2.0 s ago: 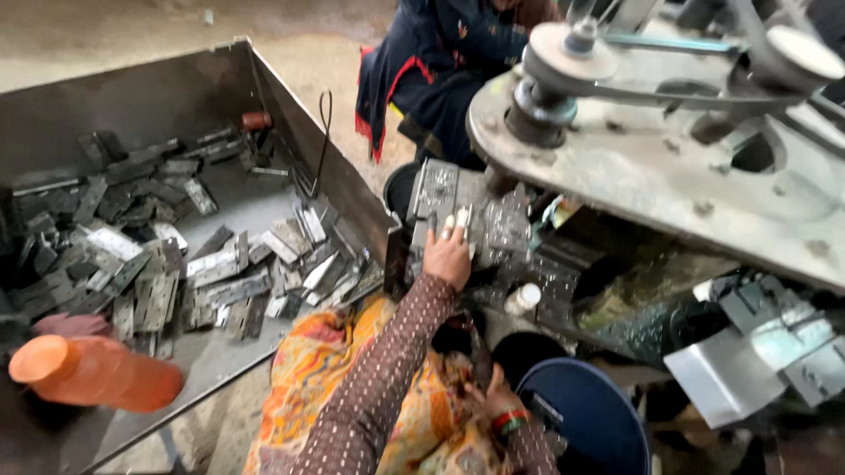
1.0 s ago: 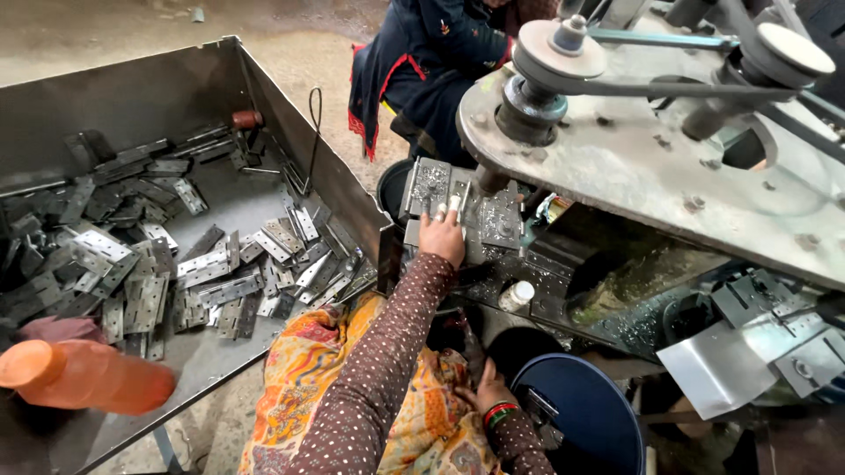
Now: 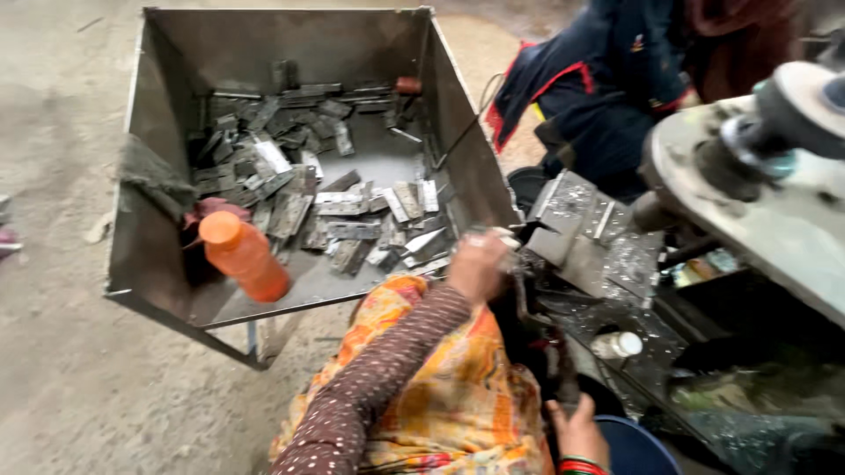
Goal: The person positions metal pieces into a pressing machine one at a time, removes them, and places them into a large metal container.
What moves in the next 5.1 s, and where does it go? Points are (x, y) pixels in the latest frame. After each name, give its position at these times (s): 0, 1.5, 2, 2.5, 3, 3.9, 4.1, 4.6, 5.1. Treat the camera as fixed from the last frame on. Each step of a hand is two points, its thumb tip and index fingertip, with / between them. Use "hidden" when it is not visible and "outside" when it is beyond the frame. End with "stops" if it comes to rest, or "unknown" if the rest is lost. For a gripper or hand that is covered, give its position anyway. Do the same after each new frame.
steel hinge: (353, 231) (358, 233) (502, 231) (593, 267) (599, 252) (599, 240) (606, 227) (613, 222) (608, 236)
dark machine lever handle: (565, 383) (578, 388) (560, 384) (566, 388) (544, 393) (564, 388) (548, 386) (560, 384) (565, 388)
left hand: (493, 265)/(508, 249) (366, 255)/(365, 249) (483, 234)/(491, 217) (574, 301)/(575, 289) (577, 281)/(575, 276) (578, 269)/(575, 265) (584, 260)/(579, 257) (589, 256)/(586, 252) (585, 273)/(581, 271)
right hand: (551, 401)/(583, 395) (563, 399)/(593, 401) (544, 396)/(573, 395) (549, 399)/(583, 396) (517, 409)/(563, 402) (550, 408)/(584, 400) (521, 408)/(568, 397) (545, 406)/(580, 393) (552, 405)/(587, 399)

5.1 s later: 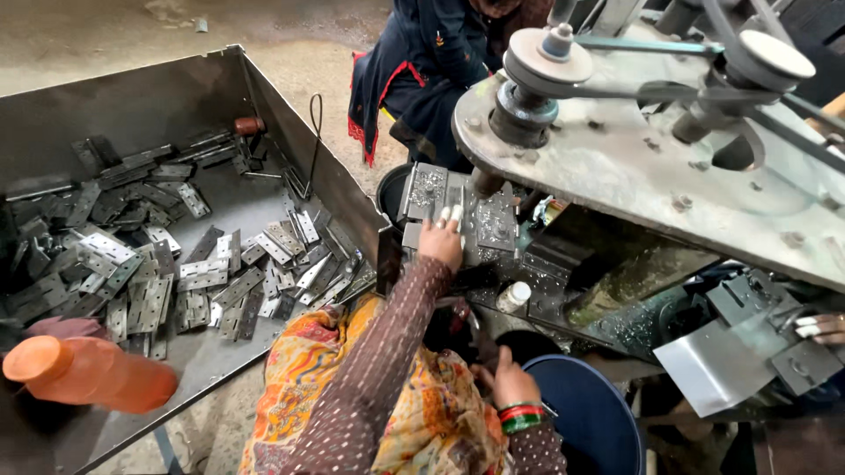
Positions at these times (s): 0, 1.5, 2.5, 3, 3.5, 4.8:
steel hinge: (454, 205) (451, 231) (450, 211) (452, 203) (454, 199) (460, 185)
steel hinge: (203, 274) (203, 274) (203, 274) (203, 274) (203, 274) (224, 254)
dark machine lever handle: (486, 348) (486, 347) (472, 358) (477, 358) (485, 353) (507, 349)
left hand: (457, 242)/(457, 242) (455, 258)/(450, 244) (454, 239)/(452, 234) (456, 232)/(454, 231) (454, 234)/(453, 234) (246, 262)/(246, 261)
right hand: (479, 369)/(508, 350) (473, 364)/(507, 353) (452, 384)/(492, 354) (460, 387)/(500, 358) (480, 378)/(505, 353) (495, 362)/(524, 345)

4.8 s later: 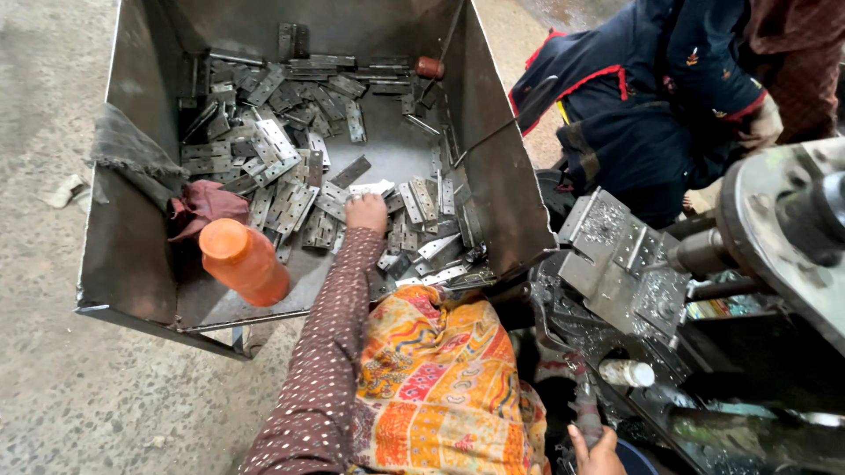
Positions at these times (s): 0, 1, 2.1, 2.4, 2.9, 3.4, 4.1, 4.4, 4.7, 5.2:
steel hinge: (371, 191) (646, 319) (632, 290) (634, 273) (634, 261) (641, 262) (630, 273) (629, 335) (650, 299) (618, 299)
dark machine lever handle: (588, 416) (577, 416) (558, 411) (547, 405) (565, 409) (557, 410) (564, 413) (570, 418) stops
left hand: (376, 202)/(374, 201) (601, 337)/(603, 321) (603, 303)/(602, 292) (607, 288)/(599, 284) (606, 284)/(601, 281) (603, 292)/(595, 291) (592, 310)/(582, 309) (596, 344)/(611, 325) (644, 312)/(638, 302) (598, 327)/(601, 306)
right hand: (570, 423)/(606, 421) (560, 426)/(592, 427) (533, 428)/(574, 423) (523, 426)/(566, 422) (546, 426)/(580, 428) (534, 429)/(579, 425) (548, 433)/(584, 427) (556, 428)/(588, 432) stops

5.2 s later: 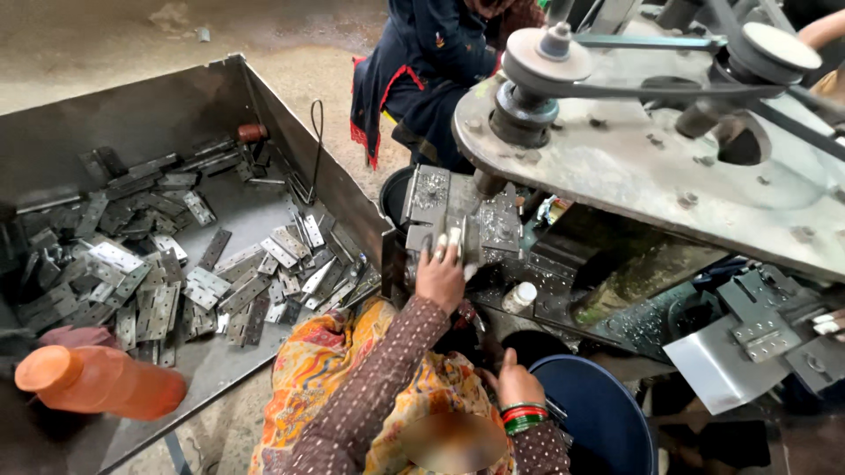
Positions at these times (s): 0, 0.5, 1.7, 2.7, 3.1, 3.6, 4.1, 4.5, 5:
steel hinge: (456, 237) (458, 223) (455, 196) stops
steel hinge: (244, 293) (244, 293) (244, 293) (244, 293) (238, 279) (252, 266) (289, 258) (452, 239) (457, 222)
left hand: (461, 268)/(457, 250) (456, 253)/(454, 246) (459, 230)/(455, 228) (398, 257)/(400, 245) (258, 289)/(256, 281) (266, 275)/(266, 275) (302, 259)/(279, 245) (458, 258)/(448, 241) (464, 246)/(458, 236)
right hand: (482, 371)/(512, 356) (459, 382)/(499, 355) (457, 386)/(496, 349) (477, 372)/(512, 348) (495, 362)/(524, 349) (496, 363)/(526, 351) (479, 364)/(508, 351) stops

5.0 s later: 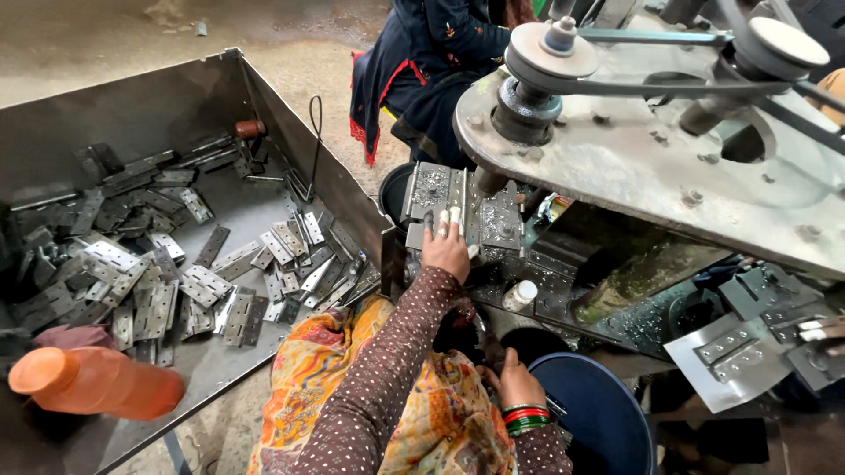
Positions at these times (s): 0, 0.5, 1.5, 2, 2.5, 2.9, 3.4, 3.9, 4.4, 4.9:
steel hinge: (456, 222) (455, 218) (457, 204) (458, 187) (455, 232) (466, 244) (434, 230) (456, 228) stops
dark machine lever handle: (492, 350) (491, 358) (480, 362) (475, 357) (491, 349) (492, 350) (493, 348) (481, 359) (489, 348) (483, 362)
left hand: (463, 247)/(457, 237) (460, 245)/(457, 239) (457, 233)/(456, 231) (460, 224)/(458, 224) (456, 286)/(450, 279) (469, 257)/(466, 253) (455, 257)/(430, 248) (461, 250)/(455, 239) stops
right hand: (482, 369)/(511, 354) (474, 385)/(511, 364) (459, 389)/(501, 361) (454, 387)/(492, 358) (481, 365)/(510, 354) (475, 367)/(491, 375) (479, 366)/(511, 360) (471, 377)/(505, 365) (483, 373)/(510, 358) (467, 381)/(502, 356)

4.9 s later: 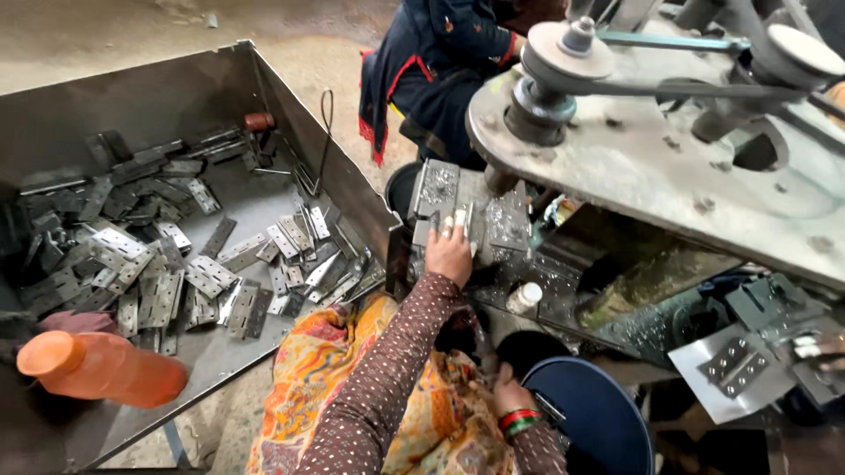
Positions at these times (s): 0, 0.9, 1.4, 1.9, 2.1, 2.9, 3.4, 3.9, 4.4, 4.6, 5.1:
steel hinge: (462, 219) (467, 201) (466, 194) (471, 187) stops
steel hinge: (248, 311) (248, 311) (248, 311) (248, 311) (248, 311) (278, 276) (467, 242) (462, 226) (464, 225) (468, 216) (466, 204)
dark machine lever handle: (487, 360) (485, 359) (495, 352) (491, 356) (507, 345) (501, 350) (499, 354) (496, 354) (496, 363) (487, 363) (496, 353)
left hand: (466, 244)/(461, 233) (467, 230)/(464, 229) (467, 236)/(466, 233) (431, 268)/(433, 257) (304, 298)/(303, 284) (278, 289)/(279, 276) (476, 272)/(479, 247) (467, 249)/(462, 241) (469, 250)/(464, 240) (471, 241)/(468, 234) (470, 233)/(465, 235)
right hand: (470, 379)/(506, 354) (473, 385)/(505, 365) (487, 381)/(517, 363) (488, 375)/(516, 365) (497, 364)/(527, 356) (487, 367)/(520, 364) (487, 374)/(517, 360) (484, 374)/(514, 367) (502, 372)/(514, 368) (473, 388)/(513, 370) (489, 378)/(517, 363)

